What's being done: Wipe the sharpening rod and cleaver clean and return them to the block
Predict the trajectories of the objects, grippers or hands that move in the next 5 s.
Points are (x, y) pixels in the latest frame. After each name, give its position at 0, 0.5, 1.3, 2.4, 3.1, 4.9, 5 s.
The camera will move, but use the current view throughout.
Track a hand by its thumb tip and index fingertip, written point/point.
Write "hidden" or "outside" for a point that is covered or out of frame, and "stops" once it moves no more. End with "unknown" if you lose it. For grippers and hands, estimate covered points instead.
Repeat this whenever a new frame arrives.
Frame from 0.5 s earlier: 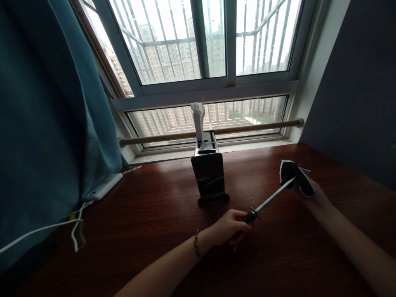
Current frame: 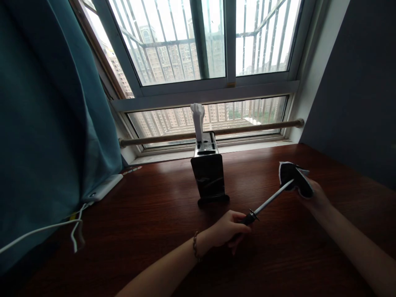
sharpening rod with black handle: (261, 208) (254, 202) (254, 205) (259, 203) (258, 207) (254, 199) (255, 199)
black and white wiping cloth: (294, 177) (260, 197) (262, 203) (261, 212) (258, 213) (254, 226) (255, 226)
left hand: (251, 233)/(252, 230) (248, 223)/(249, 222) (246, 219)/(254, 226) (254, 228)/(255, 232) (245, 229)/(248, 224) (252, 223)/(252, 221) (252, 222)/(252, 221)
right hand: (297, 176)/(297, 175) (265, 191)/(261, 192) (261, 199)/(259, 196) (257, 206)/(253, 205) (255, 212)/(251, 208) (248, 220)/(248, 220) (249, 218)/(248, 217)

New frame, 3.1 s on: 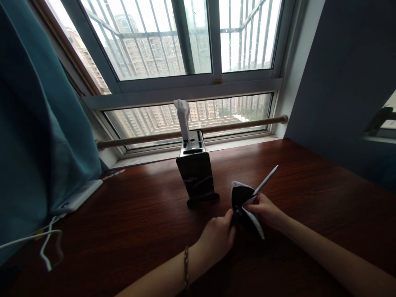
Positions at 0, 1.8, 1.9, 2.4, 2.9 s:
sharpening rod with black handle: (247, 203) (243, 195) (243, 195) (245, 196) (235, 190)
black and white wiping cloth: (247, 209) (243, 222) (244, 222) (246, 218) (249, 211)
left hand: (234, 226)/(238, 221) (241, 219)/(241, 217) (240, 219)/(241, 217) (240, 221)/(240, 222) (235, 212)/(235, 212)
right hand: (244, 208)/(240, 204) (237, 217)/(237, 217) (238, 215)/(237, 214) (242, 213)/(240, 215) (244, 199)/(243, 202)

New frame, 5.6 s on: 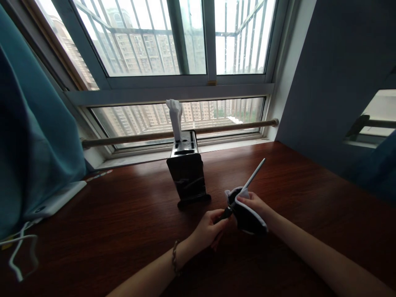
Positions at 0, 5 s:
sharpening rod with black handle: (241, 193) (144, 67)
left hand: (231, 219)/(233, 219) (119, 12)/(130, 34)

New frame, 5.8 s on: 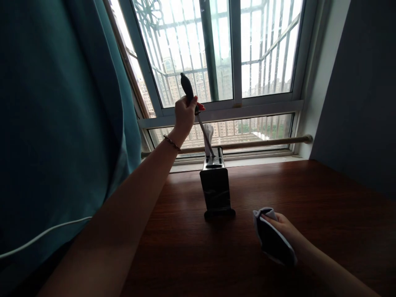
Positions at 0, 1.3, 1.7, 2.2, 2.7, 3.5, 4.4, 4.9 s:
sharpening rod with black handle: (199, 120) (215, 144) stops
black and white wiping cloth: (273, 237) (272, 237) (272, 237) (272, 238) (272, 238) (271, 238) (259, 241) (271, 206)
cleaver with white-wrapped handle: (209, 140) (209, 140) (209, 140) (209, 140) (208, 138) (199, 116) (196, 142) (264, 188)
left hand: (197, 95)/(198, 101) (219, 147)/(214, 145) (216, 147)/(211, 145) (206, 143)/(200, 130) (215, 145)/(212, 143) (204, 105)/(200, 103) (161, 131)/(159, 137) (245, 181)/(238, 182)
right hand: (261, 215)/(262, 223) (258, 215)/(261, 224) (259, 215)/(261, 224) (258, 216)/(260, 224) (258, 217)/(260, 224) (259, 216)/(260, 224) (260, 219)/(257, 222) (284, 199)/(278, 194)

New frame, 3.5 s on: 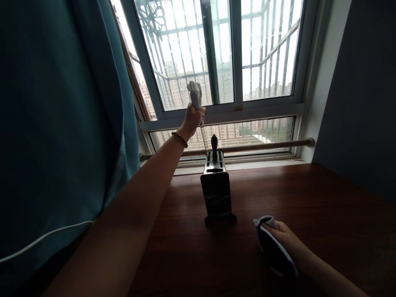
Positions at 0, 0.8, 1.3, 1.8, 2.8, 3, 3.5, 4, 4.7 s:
black and white wiping cloth: (274, 247) (262, 250) (274, 213) (268, 218) (257, 228) (259, 221) (294, 201) (266, 210) (289, 208)
cleaver with white-wrapped handle: (200, 120) (193, 148) (279, 202) (263, 227) (254, 223) (255, 224) (257, 229) stops
left hand: (205, 109)/(201, 107) (161, 135)/(159, 141) (247, 187)/(240, 188) (240, 220)/(253, 237) (254, 248)/(248, 256) (254, 245)/(249, 254) (255, 251)/(250, 256) (258, 253)/(251, 259) (257, 259)/(252, 258)
right hand: (261, 223)/(262, 232) (262, 227)/(259, 229) (288, 206)/(280, 201) unknown

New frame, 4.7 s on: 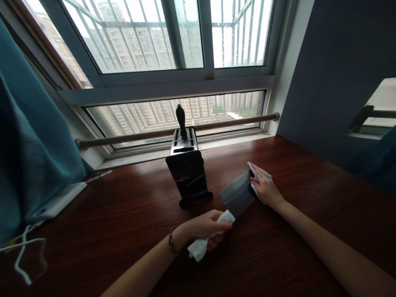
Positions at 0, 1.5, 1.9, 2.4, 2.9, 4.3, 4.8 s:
black and white wiping cloth: (259, 177) (250, 176) (270, 173) (234, 198) (254, 185) (233, 197) (233, 197)
cleaver with white-wrapped handle: (232, 205) (228, 208) (230, 208) (227, 212) (229, 208) (227, 212) (227, 212)
right hand: (252, 178)/(251, 168) (250, 182)/(250, 172) (278, 171)/(272, 184) (234, 214)/(224, 198) (245, 187)/(247, 175) (235, 212)/(223, 201) (234, 213)/(222, 202)

